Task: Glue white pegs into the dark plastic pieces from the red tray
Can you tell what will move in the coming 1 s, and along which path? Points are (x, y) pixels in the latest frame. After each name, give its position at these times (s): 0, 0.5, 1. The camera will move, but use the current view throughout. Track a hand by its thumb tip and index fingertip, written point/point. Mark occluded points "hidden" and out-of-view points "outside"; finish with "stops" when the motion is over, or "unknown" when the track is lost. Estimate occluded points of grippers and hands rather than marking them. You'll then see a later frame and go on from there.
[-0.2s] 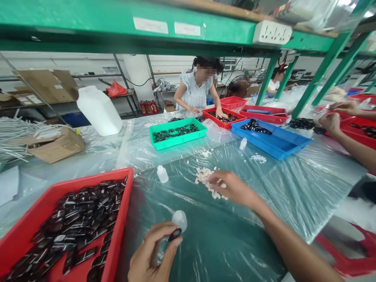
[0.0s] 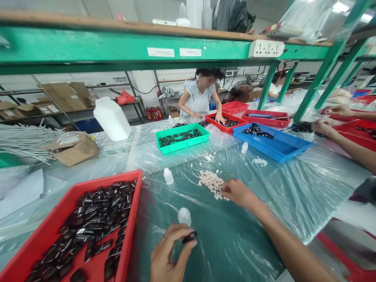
dark oval plastic piece: (190, 237) (194, 247) (194, 252)
small white peg: hidden (212, 217) (198, 251)
left hand: (191, 237)/(191, 235) (197, 247)/(199, 246) (200, 251)/(200, 252)
right hand: (220, 191)/(224, 193) (211, 218)/(211, 218) (204, 254)/(197, 254)

